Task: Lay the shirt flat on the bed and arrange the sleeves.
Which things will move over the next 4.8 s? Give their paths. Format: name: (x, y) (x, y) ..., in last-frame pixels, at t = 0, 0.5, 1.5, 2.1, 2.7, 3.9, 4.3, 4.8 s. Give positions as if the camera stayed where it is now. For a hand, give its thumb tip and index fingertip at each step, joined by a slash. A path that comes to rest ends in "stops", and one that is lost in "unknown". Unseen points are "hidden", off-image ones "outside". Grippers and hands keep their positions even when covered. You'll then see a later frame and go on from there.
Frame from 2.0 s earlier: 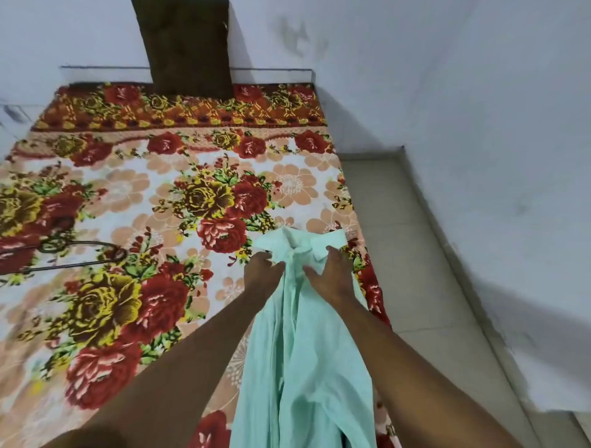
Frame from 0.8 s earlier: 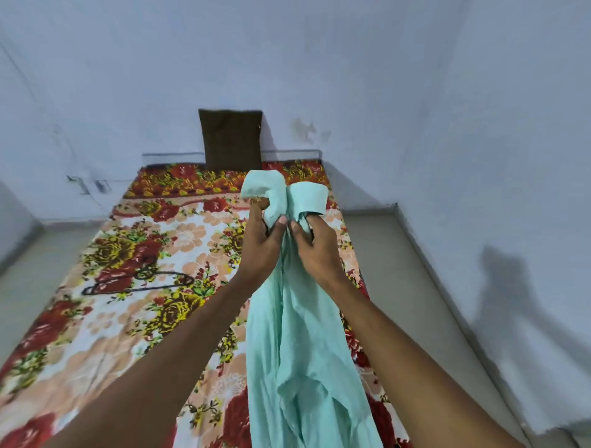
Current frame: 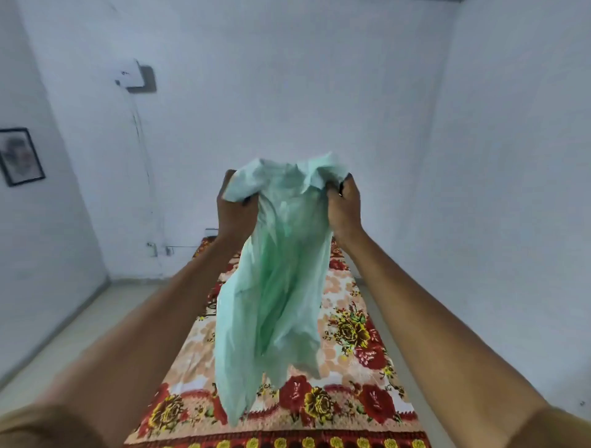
mint green button-up shirt: (277, 272) (273, 346) (246, 396) (255, 382) (258, 394) (255, 407) stops
left hand: (256, 198)/(252, 187) (203, 218)/(217, 218) (229, 325)/(229, 316) (245, 333)/(246, 318) (252, 338)/(245, 326) (210, 352)/(209, 354) (203, 372)/(202, 374) (188, 380)/(189, 380)
right hand: (327, 187)/(323, 181) (339, 190)/(338, 211) (273, 298)/(275, 289) (260, 317)/(267, 304) (272, 329)/(285, 324) (252, 352)/(250, 348) (226, 369)/(226, 357) (215, 373)/(217, 363)

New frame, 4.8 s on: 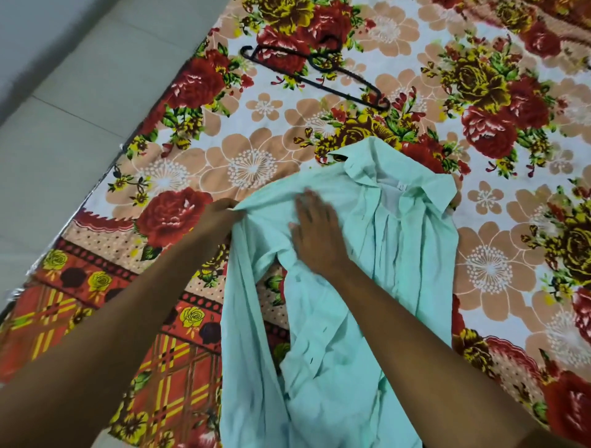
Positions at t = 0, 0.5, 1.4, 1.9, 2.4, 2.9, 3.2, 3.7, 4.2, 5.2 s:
mint green button-up shirt: (356, 328) (366, 333) (354, 323) (358, 333) (362, 345) (363, 327) (362, 325) (362, 325) (368, 320) (382, 335)
left hand: (245, 215)/(246, 215) (218, 283)/(218, 281) (209, 324)/(177, 310) (233, 361)/(198, 324) (343, 312)/(332, 266) (400, 277)/(406, 244) (449, 278)/(451, 248) (427, 265)/(422, 234) (405, 269)/(415, 241) (460, 328)/(453, 288)
right hand: (296, 222)/(302, 199) (268, 262)/(261, 238) (215, 288)/(205, 260) (213, 290)/(208, 261) (369, 265)/(363, 239) (461, 266)/(459, 276) (448, 277)/(445, 267) (428, 324)/(429, 300) (524, 324)/(512, 320) (531, 366)/(516, 351)

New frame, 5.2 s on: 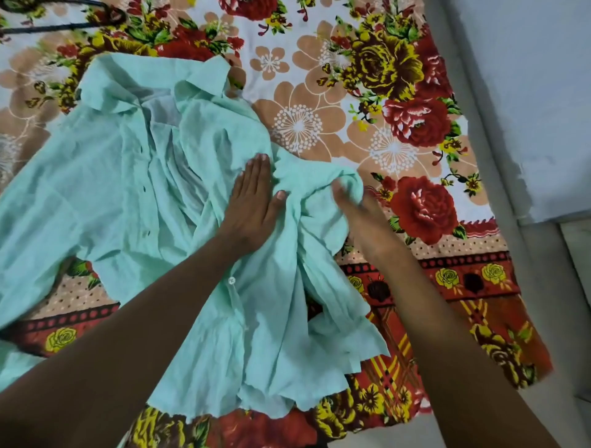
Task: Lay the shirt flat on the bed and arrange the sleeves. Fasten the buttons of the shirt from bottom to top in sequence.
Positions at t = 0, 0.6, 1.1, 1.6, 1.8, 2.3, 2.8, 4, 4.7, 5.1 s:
mint green button-up shirt: (199, 245) (196, 248) (207, 251) (216, 250) (210, 251) (203, 245) (195, 247) (204, 233) stops
left hand: (280, 193)/(265, 161) (326, 221)/(319, 185) (341, 209)/(332, 177) (348, 194)/(339, 164) (333, 195)/(321, 167) (214, 206)/(195, 200) (177, 219)/(184, 246) (224, 215)/(229, 234) (208, 225)/(201, 240) (185, 239)/(197, 249)
right hand: (330, 184)/(321, 181) (342, 243)/(340, 231) (368, 270)/(361, 255) (397, 275)/(402, 266) (391, 274)/(421, 244) (243, 203)/(235, 184) (216, 165)/(221, 146) (196, 109)/(205, 109) (190, 98)/(200, 115) (186, 122)/(193, 82)

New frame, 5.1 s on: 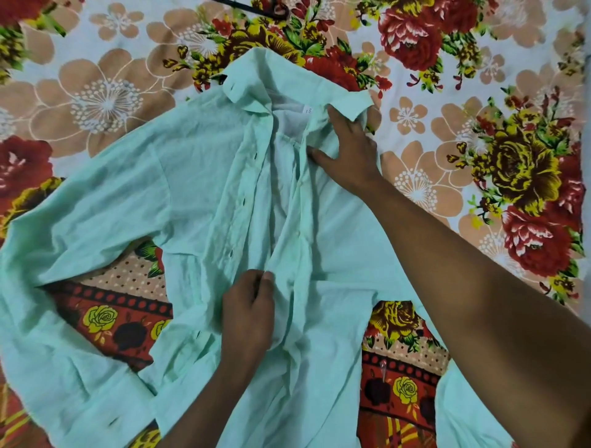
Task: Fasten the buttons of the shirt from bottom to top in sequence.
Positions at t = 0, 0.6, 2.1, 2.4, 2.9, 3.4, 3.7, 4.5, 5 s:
mint green button-up shirt: (275, 268) (268, 280) (231, 324) (252, 302) (239, 292) (242, 315) (241, 307) (255, 316) (254, 330)
left hand: (263, 271)/(270, 287) (268, 304)/(271, 313) (186, 409)/(176, 358) (239, 447)/(226, 404) (131, 343)/(133, 356) (191, 395)/(176, 373) (197, 386)/(198, 385) (216, 422)/(208, 442) (221, 424)/(226, 424)
right hand: (308, 146)/(330, 108) (331, 169)/(329, 157) (195, 317)/(221, 284) (213, 207)/(255, 195) (222, 274)/(239, 285) (242, 319)/(250, 302) (241, 394)/(273, 378) (248, 419)/(280, 397) (239, 429)/(241, 419)

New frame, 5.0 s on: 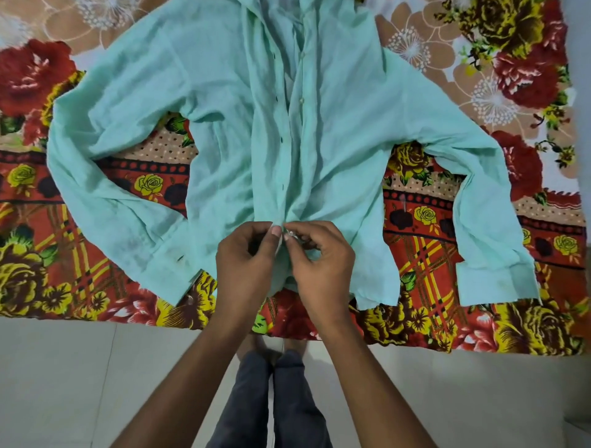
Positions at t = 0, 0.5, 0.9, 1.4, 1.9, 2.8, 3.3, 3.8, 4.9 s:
left hand: (275, 228)/(279, 230) (272, 238)/(266, 223) (269, 238)/(270, 218) (279, 238)/(261, 215) (269, 216)/(260, 212) (277, 199)/(271, 200) (265, 196)/(274, 198) (274, 192)/(281, 193) (275, 186)/(277, 191)
right hand: (290, 234)/(291, 223) (288, 237)/(288, 229) (286, 238)/(301, 239) (282, 235)/(302, 233) (301, 215)/(308, 219) (301, 201)/(294, 195) (288, 195)/(289, 192) (291, 188)/(290, 188) (289, 190)/(286, 200)

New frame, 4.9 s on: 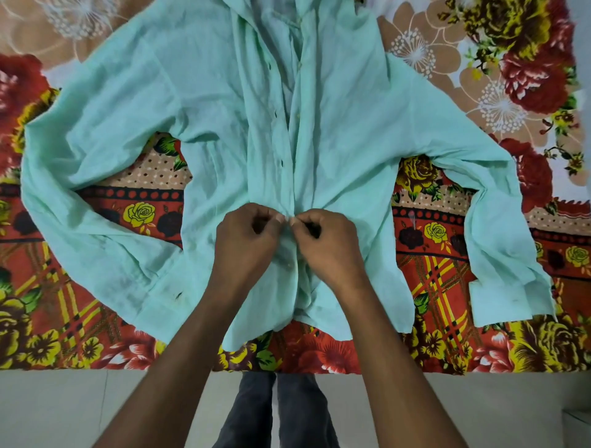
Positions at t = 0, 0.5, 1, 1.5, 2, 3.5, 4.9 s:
left hand: (279, 213)/(281, 218) (289, 170)/(278, 166) (271, 164)/(274, 166) (277, 162)/(282, 166) (284, 164)/(292, 165) (296, 110)/(281, 105) (280, 106)/(282, 110)
right hand: (294, 215)/(291, 225) (297, 166)/(291, 162) (291, 169)/(293, 162) (311, 163)/(308, 159) (299, 161)/(297, 156) (305, 116)/(298, 113) (294, 104)/(291, 105)

